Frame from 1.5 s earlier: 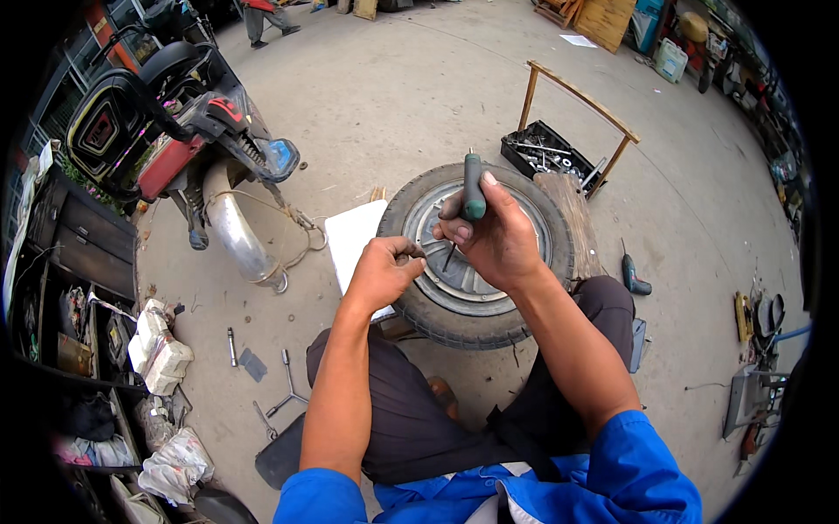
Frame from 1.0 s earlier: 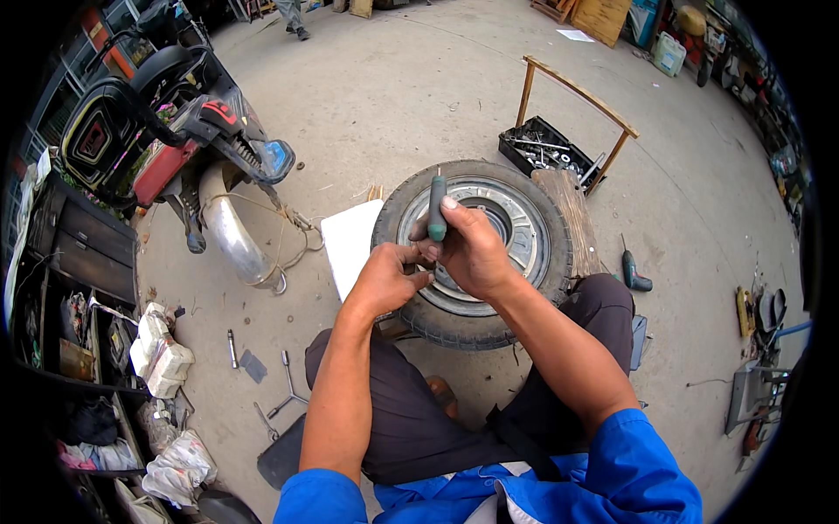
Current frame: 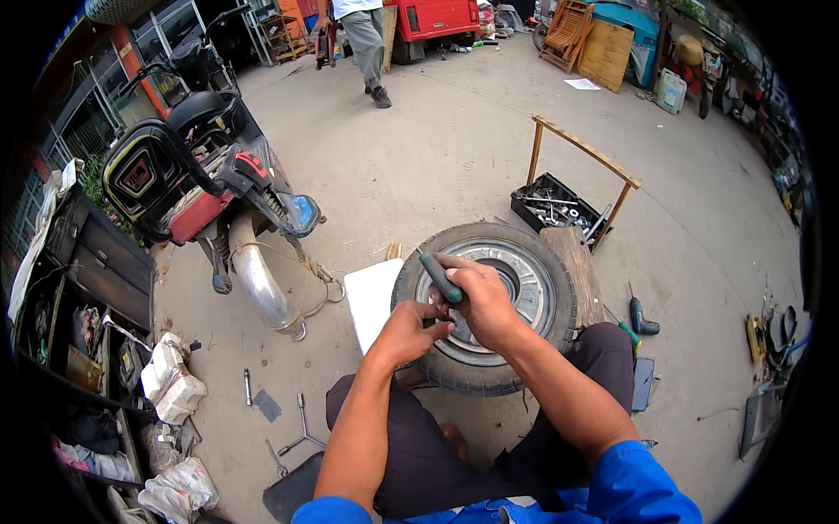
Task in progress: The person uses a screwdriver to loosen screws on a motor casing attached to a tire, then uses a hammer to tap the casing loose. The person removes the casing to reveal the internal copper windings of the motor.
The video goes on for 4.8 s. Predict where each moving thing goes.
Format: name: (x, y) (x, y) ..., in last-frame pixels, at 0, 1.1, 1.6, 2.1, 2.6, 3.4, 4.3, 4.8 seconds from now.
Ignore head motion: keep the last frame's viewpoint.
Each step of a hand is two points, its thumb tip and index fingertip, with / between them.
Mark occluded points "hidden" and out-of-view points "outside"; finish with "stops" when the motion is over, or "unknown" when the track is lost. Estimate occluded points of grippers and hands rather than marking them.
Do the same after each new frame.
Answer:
green T-handle hex screwdriver: (440, 278) (432, 272) (438, 304) (434, 273) (449, 280) (438, 273) (433, 288) (429, 278)
right hand: (447, 272)/(429, 262) (433, 302)/(429, 284) (447, 280)/(431, 301) (431, 305)/(437, 295) (430, 308)/(447, 268) (431, 298)/(432, 285) (434, 298)/(428, 291) (440, 291)/(432, 294)

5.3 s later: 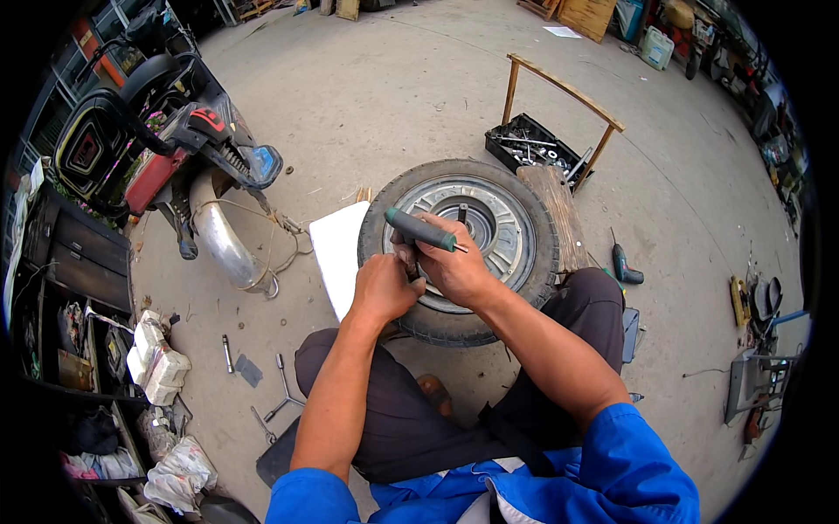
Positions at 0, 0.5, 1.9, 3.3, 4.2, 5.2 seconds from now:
green T-handle hex screwdriver: (419, 231) (497, 190) (492, 228) (472, 237) (457, 230) (445, 234)
left hand: (421, 283)/(406, 280) (426, 268)/(418, 266) (398, 256)/(410, 251) (470, 284)/(462, 276) (455, 276)/(449, 271) (471, 279)/(463, 274)
right hand: (412, 233)/(395, 235) (493, 200)/(463, 190) (489, 251)/(470, 220) (455, 272)/(459, 244) (444, 272)/(453, 242) (458, 264)/(460, 240)

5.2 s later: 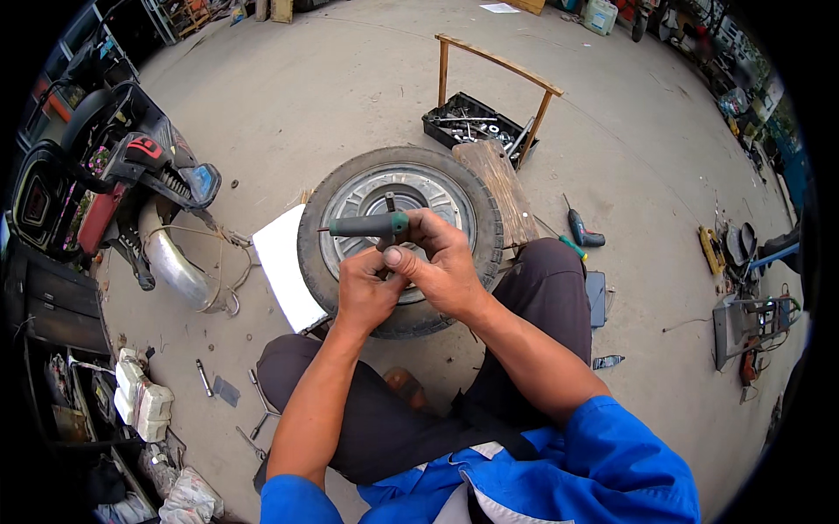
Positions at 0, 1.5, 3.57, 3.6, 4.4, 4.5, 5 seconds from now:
green T-handle hex screwdriver: (368, 227) (406, 221) (461, 189) (462, 188) (467, 179) (474, 175) (504, 173)
bunch of small dark screws: hidden hidden (393, 274) (393, 273) (269, 265) (243, 292) (320, 396)
left hand: (411, 267)/(402, 264) (410, 268)/(407, 257) (394, 251)/(397, 254) (393, 251)/(397, 253) (255, 254)/(264, 251) (234, 283)/(237, 279) (332, 390)/(333, 388)
right hand: (385, 256)/(387, 230) (384, 251)/(383, 233) (457, 197)/(443, 184) (458, 199)/(444, 183) (484, 165)/(457, 194) (491, 164)/(460, 188) (516, 156)/(485, 167)

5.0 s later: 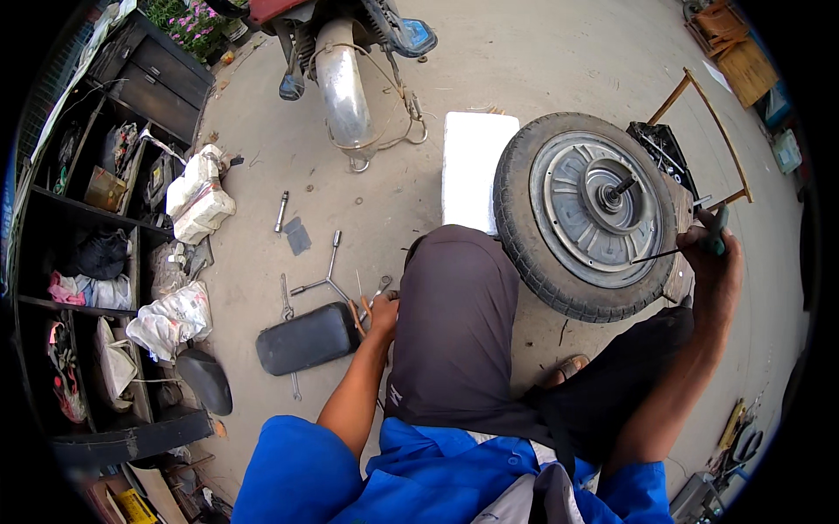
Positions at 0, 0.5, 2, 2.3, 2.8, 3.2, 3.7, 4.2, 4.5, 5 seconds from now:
green T-handle hex screwdriver: (712, 233) (706, 226) (667, 226) (669, 235) (685, 228) (669, 209) (671, 220) (666, 209) (659, 213) (659, 226)
left hand: (405, 298)/(407, 296) (408, 319)/(407, 319) (630, 252)/(631, 246) (638, 248)/(642, 246) (640, 243)/(644, 241) (636, 243)/(643, 238) (637, 241)/(634, 238) (639, 245)/(643, 237) (632, 239)/(627, 236) (637, 245)/(639, 237)
right hand: (729, 229)/(701, 215) (718, 224)/(696, 206) (701, 194)/(656, 206) (697, 193)/(652, 195) (702, 239)/(678, 207) (691, 200)/(666, 178) (679, 229)/(676, 193) (687, 200)/(661, 180) (660, 226)/(666, 185) (687, 211)/(659, 211)

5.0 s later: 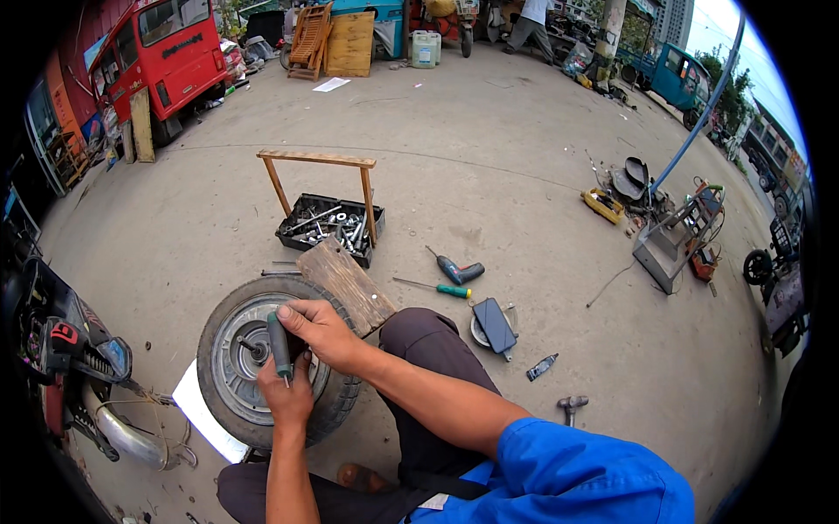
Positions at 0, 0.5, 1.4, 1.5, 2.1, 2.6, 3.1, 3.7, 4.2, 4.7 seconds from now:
green T-handle hex screwdriver: (279, 343) (284, 333) (279, 318) (279, 317) (263, 319) (285, 339) (308, 334) (312, 332) (308, 282) (297, 274)
left hand: (303, 353)/(300, 345) (302, 346)/(298, 347) (306, 350)/(295, 344) (306, 349)/(295, 344) (301, 346)/(288, 337) (313, 367)/(306, 356) (317, 367)/(309, 352) (317, 367)/(311, 358) (310, 357)/(304, 353) (293, 353)/(287, 350)
right hand: (278, 311)/(274, 331) (289, 343)/(272, 309) (283, 344)/(268, 319) (280, 341)/(266, 316) (278, 340)/(266, 311) (286, 310)/(269, 333) (292, 303)/(276, 316) (280, 289)/(273, 319) (291, 241)/(272, 278) (290, 230)/(270, 268)

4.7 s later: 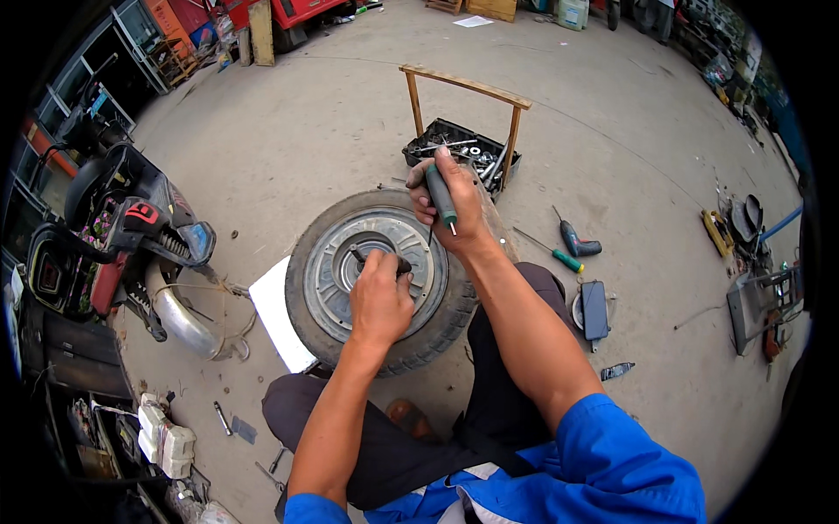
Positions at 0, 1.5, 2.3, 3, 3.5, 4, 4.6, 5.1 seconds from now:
green T-handle hex screwdriver: (440, 195) (394, 193) (386, 207) (382, 200) (387, 184) (380, 187) (381, 200) (383, 186)
left hand: (406, 277)/(400, 271) (383, 208)/(386, 197) (378, 184)/(381, 179) (370, 194)/(369, 207) (369, 199)/(370, 191) (369, 203)/(371, 192) (375, 208)/(378, 210) (366, 205)/(371, 198)
right hand: (445, 146)/(411, 181) (387, 206)/(375, 190) (395, 187)/(383, 211) (390, 194)/(374, 198) (396, 186)/(377, 202) (394, 194)/(382, 200) stops

